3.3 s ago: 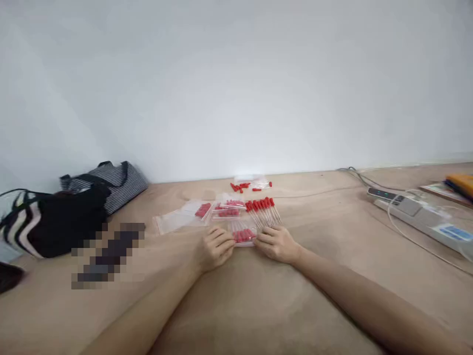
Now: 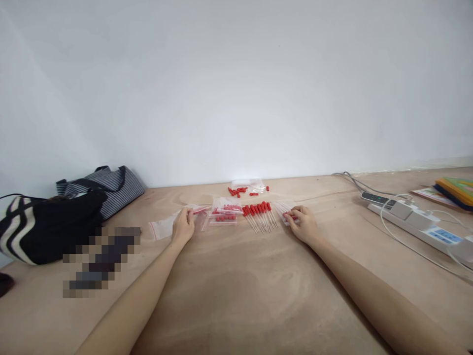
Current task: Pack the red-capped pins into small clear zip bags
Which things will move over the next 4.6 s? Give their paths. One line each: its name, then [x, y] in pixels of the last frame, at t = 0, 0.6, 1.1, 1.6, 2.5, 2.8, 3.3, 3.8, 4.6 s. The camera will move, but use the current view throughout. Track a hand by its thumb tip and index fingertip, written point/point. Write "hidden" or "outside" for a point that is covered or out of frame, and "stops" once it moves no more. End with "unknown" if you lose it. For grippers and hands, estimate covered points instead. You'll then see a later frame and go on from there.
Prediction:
clear zip bag of red-capped pins: [197, 210] [209, 211] [203, 215] stops
small clear zip bag: [162, 228] [162, 228] [164, 225] [243, 255] [243, 246] [242, 251] [241, 254] [245, 255] [239, 253]
left hand: [193, 213]/[194, 214] [200, 210]/[202, 208] [171, 228]/[172, 230] [228, 264]/[242, 263] [243, 256]/[242, 236] [247, 271]/[248, 245] [245, 278]/[247, 243] [241, 270]/[243, 239] [240, 270]/[244, 247]
right hand: [287, 216]/[287, 217] [290, 214]/[288, 216] [289, 215]/[287, 216] [286, 220]/[284, 221] [266, 250]/[261, 242] [265, 268]/[257, 257] [265, 289]/[254, 265] [266, 300]/[246, 273] [264, 203]/[264, 204]

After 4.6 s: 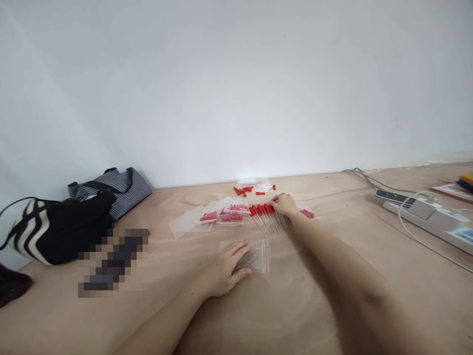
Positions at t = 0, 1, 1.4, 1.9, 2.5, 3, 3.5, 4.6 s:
red-capped pin: [277, 207] [265, 255] [258, 257] [259, 252] stops
red-capped pin: hidden hidden [279, 211] [279, 209] [287, 203] [295, 234] [277, 252] [259, 254]
right hand: [271, 202]/[271, 203] [267, 254]/[268, 252] [269, 251]/[264, 254] [279, 208]/[278, 208] [285, 204]/[285, 196] [291, 230]/[297, 223] [280, 252]/[280, 247] unknown

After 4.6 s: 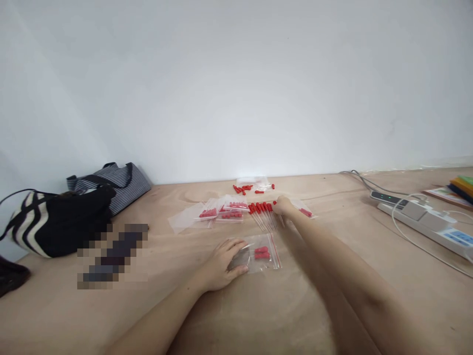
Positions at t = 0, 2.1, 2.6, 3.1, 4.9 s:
red-capped pin: [271, 211] [270, 209] [294, 229] [284, 242] [259, 256]

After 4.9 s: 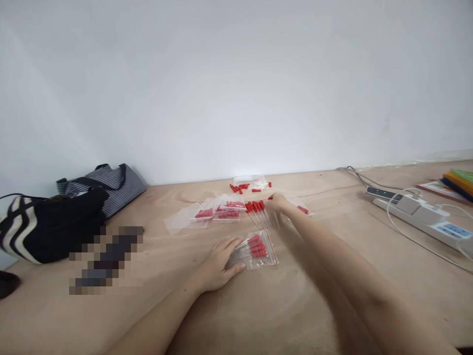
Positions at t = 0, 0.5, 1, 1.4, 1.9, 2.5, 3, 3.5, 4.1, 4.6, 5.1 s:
small clear zip bag: [253, 250] [254, 250] [253, 249] [252, 251] [250, 251] [253, 251] [258, 240] [257, 235] [255, 233] stops
red-capped pin: [271, 202] [292, 230] [272, 249] [255, 260] [248, 261] hidden hidden hidden hidden hidden hidden
bunch of red-capped pins: [256, 211] [256, 211] [256, 211] [256, 211] [256, 211] [259, 206] [269, 205] [271, 209] stops
left hand: [242, 265]/[244, 240] [242, 264]/[244, 239] [243, 264]/[244, 239] [243, 264]/[245, 240] [230, 254]/[242, 242] [243, 258]/[252, 247] [242, 235]/[253, 232] [250, 254]/[257, 244] [248, 247]/[252, 247] [252, 245]/[254, 246] [257, 243]/[259, 245]
right hand: [268, 202]/[268, 200] [291, 225]/[296, 223] [278, 249]/[275, 250] [265, 262]/[266, 260] [273, 224]/[272, 225] [258, 214]/[253, 203] [268, 212]/[267, 202] [280, 253]/[272, 242] [276, 241]/[274, 243] [271, 241]/[269, 242] [269, 239]/[268, 242]

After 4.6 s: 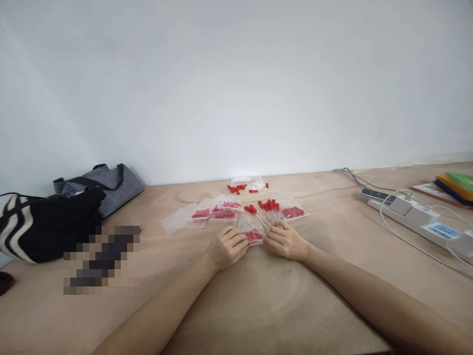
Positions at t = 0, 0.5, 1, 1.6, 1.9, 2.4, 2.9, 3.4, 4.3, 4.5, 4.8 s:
small clear zip bag: [251, 233] [252, 231] [251, 230] [251, 230] [250, 230] [250, 229] [250, 229] [249, 228] [246, 233] [269, 220] [296, 197]
left hand: [248, 245]/[250, 246] [253, 243]/[255, 245] [251, 243]/[256, 244] [248, 241]/[252, 242] [251, 242]/[255, 243] [244, 238]/[247, 237] [240, 239]/[245, 239] [246, 240]/[250, 241] [233, 246]/[237, 235] [224, 234]/[229, 230] [204, 224]/[204, 217]
right hand: [267, 241]/[265, 242] [265, 240]/[264, 243] [264, 239]/[262, 242] [264, 238]/[260, 240] [261, 239]/[257, 241] [261, 238]/[258, 240] [259, 237]/[257, 238] [253, 239]/[250, 242] [262, 237]/[257, 239] [283, 215]/[282, 218] [310, 198]/[312, 201]

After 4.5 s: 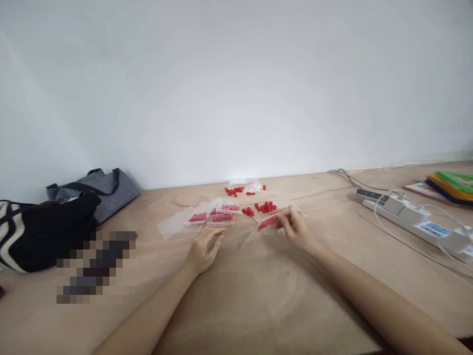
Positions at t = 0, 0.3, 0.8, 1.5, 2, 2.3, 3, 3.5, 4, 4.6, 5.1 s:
small clear zip bag: [266, 223] [293, 199] [294, 209] stops
small clear zip bag: [174, 225] [174, 225] [164, 234] [166, 238] [208, 264] [232, 255] [230, 253] [231, 252] [232, 250] stops
red-capped pin: hidden hidden hidden hidden hidden hidden [253, 216] [253, 216] [253, 216] [252, 215] [256, 206]
left hand: [222, 238]/[227, 234] [202, 228]/[202, 221] [178, 240]/[172, 238] [179, 239]/[187, 229] [214, 295]/[229, 279] [246, 272]/[250, 248] [248, 268]/[246, 237] [248, 268]/[243, 234] [243, 263]/[242, 234] [235, 265]/[240, 240] [236, 265]/[240, 241]
right hand: [280, 217]/[279, 221] [307, 200]/[308, 203] [303, 215]/[302, 213] [276, 227]/[277, 230] [268, 240]/[267, 242] [263, 260]/[258, 255] [263, 264]/[254, 263] [260, 282]/[245, 254] [257, 287]/[240, 266] [255, 222]/[255, 221] [255, 209]/[254, 200]

